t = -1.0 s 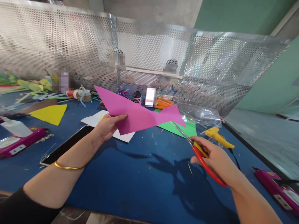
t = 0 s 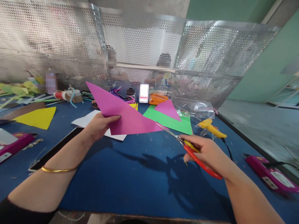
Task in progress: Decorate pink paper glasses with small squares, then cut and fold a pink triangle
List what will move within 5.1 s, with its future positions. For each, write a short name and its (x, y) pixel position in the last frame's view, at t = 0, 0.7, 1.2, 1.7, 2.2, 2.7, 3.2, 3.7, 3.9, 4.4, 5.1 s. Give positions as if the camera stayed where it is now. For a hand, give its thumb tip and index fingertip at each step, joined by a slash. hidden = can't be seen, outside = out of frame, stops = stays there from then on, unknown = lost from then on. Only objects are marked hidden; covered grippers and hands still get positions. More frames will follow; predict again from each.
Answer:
large pink paper triangle: (120, 114) (124, 119) (120, 112) (121, 117) (120, 117) (99, 108) (90, 101) (89, 99) (90, 98) (91, 98) (97, 101)
scissors with red and yellow handles: (185, 144) (183, 142) (179, 141) (178, 140) (162, 147) (159, 148) (160, 149) (160, 149) (160, 149) (160, 149) (161, 152)
left hand: (122, 115)/(120, 111) (112, 106)/(118, 111) (89, 102)/(109, 106) (99, 103)/(122, 114) (126, 120)/(125, 118) (129, 124)/(127, 122) stops
right hand: (184, 153)/(177, 138) (178, 150)/(176, 136) (171, 148)/(171, 134) (169, 143)/(169, 136) (154, 155)/(157, 141) (151, 160)/(154, 143) (152, 165)/(156, 142) (154, 162)/(156, 143) (154, 161)/(156, 143) (156, 160)/(156, 144) (156, 163)/(154, 146)

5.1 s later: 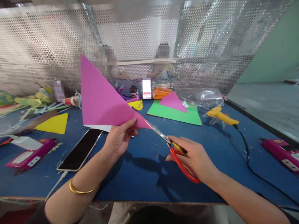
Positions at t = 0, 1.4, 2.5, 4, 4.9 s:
large pink paper triangle: (104, 102) (112, 105) (122, 109) (128, 112) (173, 201)
scissors with red and yellow handles: (171, 144) (171, 146) (172, 146) (183, 133) (186, 139)
left hand: (137, 119)/(134, 117) (141, 122)/(138, 121) (147, 127)/(145, 127) (151, 131)/(149, 131) (132, 176)/(137, 162)
right hand: (167, 154)/(164, 138) (165, 155)/(163, 143) (164, 154)/(166, 144) (183, 137)/(185, 130) (180, 179)/(167, 184)

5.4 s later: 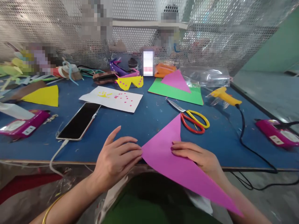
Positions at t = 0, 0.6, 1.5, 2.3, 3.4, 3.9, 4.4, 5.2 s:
large pink paper triangle: (178, 163) (176, 165) (179, 158) (158, 120) (173, 161) (170, 151) (168, 135) (167, 134)
left hand: (140, 155)/(144, 155) (145, 157)/(151, 155) (140, 152)/(145, 154) (130, 127)/(132, 130) (139, 154)/(141, 154) (137, 150)/(139, 154) (137, 147)/(138, 151) (138, 146)/(138, 151)
right hand: (180, 160)/(173, 154) (180, 160)/(173, 152) (181, 153)/(175, 153) (170, 109)/(170, 119) (178, 153)/(170, 148) (179, 150)/(170, 148) (174, 144)/(174, 142) (174, 140)/(174, 142)

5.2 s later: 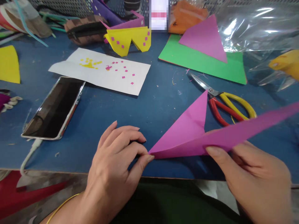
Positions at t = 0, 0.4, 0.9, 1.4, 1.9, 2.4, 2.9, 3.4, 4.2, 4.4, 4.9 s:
large pink paper triangle: (192, 135) (195, 135) (204, 140) (201, 137) (197, 137) (197, 139) (196, 140) (198, 138) (195, 139) stops
left hand: (146, 150)/(146, 158) (145, 150)/(146, 156) (145, 150)/(146, 156) (145, 150)/(145, 156) (147, 149)/(145, 156) (146, 152)/(169, 140) (137, 154)/(157, 129) (163, 165)/(178, 154) (167, 170)/(182, 155) (170, 171)/(184, 155) (175, 174)/(182, 154)
right hand: (206, 146)/(202, 146) (200, 141)/(203, 145) (209, 158)/(206, 152) (204, 150)/(213, 161) (200, 149)/(210, 158) (200, 149)/(215, 162) (200, 150)/(215, 162) (202, 147)/(218, 160) (208, 154)/(220, 168) (211, 155)/(220, 168) (213, 155)/(219, 167)

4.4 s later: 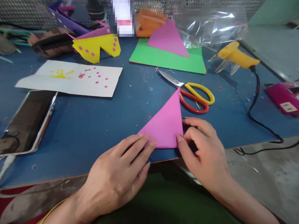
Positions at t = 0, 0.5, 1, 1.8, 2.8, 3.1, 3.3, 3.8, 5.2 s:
large pink paper triangle: (165, 126) (165, 127) (166, 126) (166, 127) (167, 128) (166, 129) (164, 130) (163, 132) (149, 103)
left hand: (146, 159)/(157, 143) (151, 161)/(156, 142) (152, 165)/(155, 141) (157, 169)/(157, 144) (154, 168)/(157, 144) (142, 166)/(145, 144) (128, 168)/(131, 145) (171, 111)/(164, 105) (142, 39)/(142, 60)
right hand: (179, 138)/(187, 147) (181, 137)/(185, 146) (181, 135)/(183, 144) (178, 146)/(176, 141) (173, 160)/(169, 148) (174, 162)/(169, 149) (174, 162)/(169, 149) (174, 161)/(167, 149) (182, 93)/(180, 113)

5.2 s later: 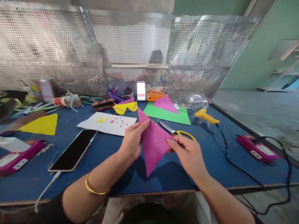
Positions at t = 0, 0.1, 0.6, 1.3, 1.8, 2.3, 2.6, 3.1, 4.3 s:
large pink paper triangle: (153, 142) (153, 142) (154, 141) (154, 136) (139, 132) (153, 134) (153, 131) (141, 122) (145, 123)
scissors with red and yellow handles: (176, 133) (176, 133) (176, 133) (176, 133) (178, 127) (180, 122) (180, 121) (185, 143) (182, 147)
left hand: (152, 120)/(152, 123) (152, 120)/(152, 123) (144, 115)/(149, 121) (148, 116)/(145, 118) (132, 111)/(129, 110) (143, 114)/(141, 115) (159, 127)/(155, 124) (150, 119)/(146, 116) (155, 123)/(150, 120)
right hand: (168, 138)/(169, 149) (169, 138)/(169, 149) (171, 139)/(171, 151) (187, 141)/(180, 133) (181, 138)/(177, 123) (169, 133)/(175, 119) (168, 130)/(175, 118) (178, 156)/(178, 135) (177, 163)/(178, 141)

